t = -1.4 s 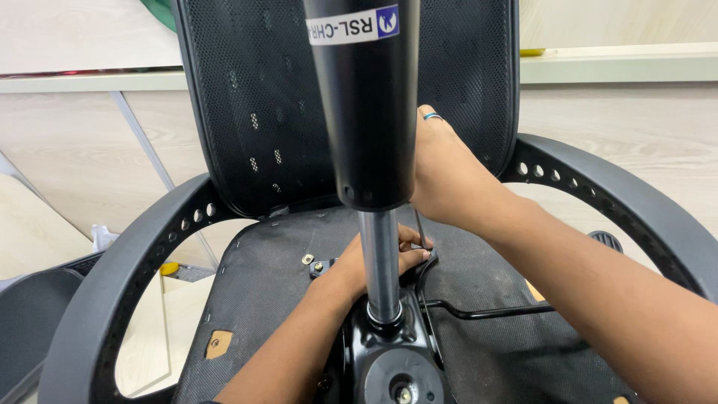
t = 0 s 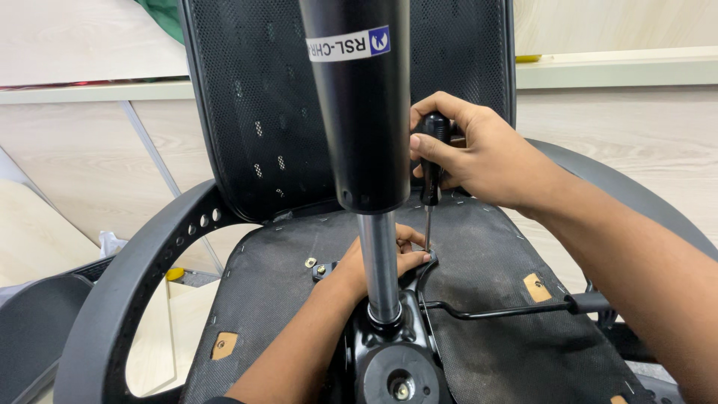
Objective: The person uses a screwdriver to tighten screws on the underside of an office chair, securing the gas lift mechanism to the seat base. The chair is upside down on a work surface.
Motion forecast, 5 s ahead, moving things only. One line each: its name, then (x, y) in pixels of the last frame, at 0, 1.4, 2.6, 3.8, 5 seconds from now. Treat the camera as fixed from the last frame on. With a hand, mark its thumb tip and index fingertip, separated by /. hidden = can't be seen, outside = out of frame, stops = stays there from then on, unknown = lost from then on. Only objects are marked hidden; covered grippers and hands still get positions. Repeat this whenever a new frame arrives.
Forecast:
black-handled screwdriver: (431, 182) (415, 186) (422, 185) stops
right hand: (416, 144)/(411, 135) (396, 162)/(395, 102) (404, 158)/(405, 119) (408, 125)/(395, 125) (384, 145)/(401, 117)

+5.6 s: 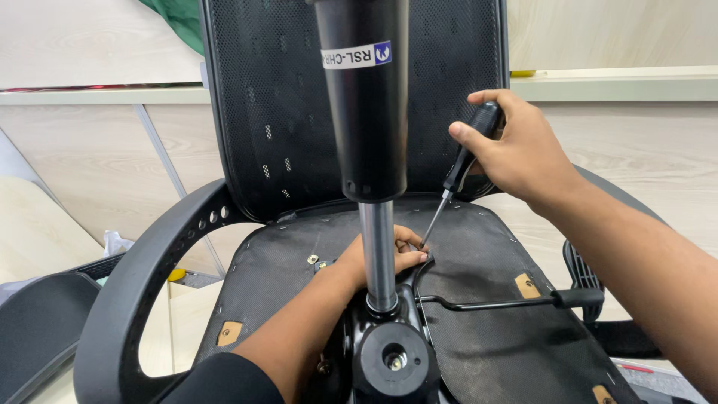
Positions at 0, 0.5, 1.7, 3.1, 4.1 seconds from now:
black-handled screwdriver: (457, 177) (445, 209) (331, 249) (295, 279) (297, 284)
left hand: (427, 258)/(424, 250) (381, 252)/(392, 264) (318, 262)/(308, 273) (292, 303)/(269, 325) (301, 296)/(276, 331)
right hand: (455, 132)/(472, 105) (447, 155)/(453, 140) (339, 195)/(340, 212) (407, 250)/(415, 245) (417, 251)/(420, 248)

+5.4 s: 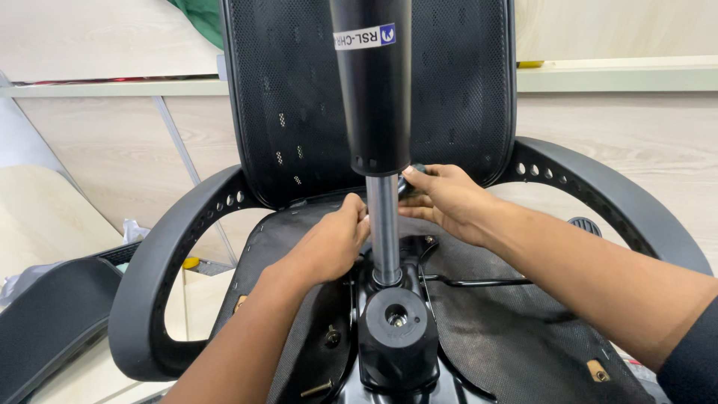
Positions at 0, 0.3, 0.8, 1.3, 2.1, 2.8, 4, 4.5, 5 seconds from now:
black-handled screwdriver: (404, 187) (407, 185) (455, 172) (440, 176) (441, 171) (444, 174) (429, 174) (442, 174) (435, 176)
left hand: (370, 218)/(360, 221) (404, 204)/(399, 190) (424, 250)/(420, 231) (431, 248)/(425, 236) (426, 236)/(424, 234) (427, 241)/(429, 235) (431, 245)/(425, 239) (430, 244)/(423, 236) (429, 247)/(419, 243)
right hand: (407, 167)/(396, 180) (414, 165)/(431, 153) (459, 147)/(491, 93) (430, 158)/(442, 100) (434, 161)/(439, 98) (435, 158)/(444, 102) (411, 137)/(403, 91) (433, 140)/(428, 100) (422, 153)/(425, 125)

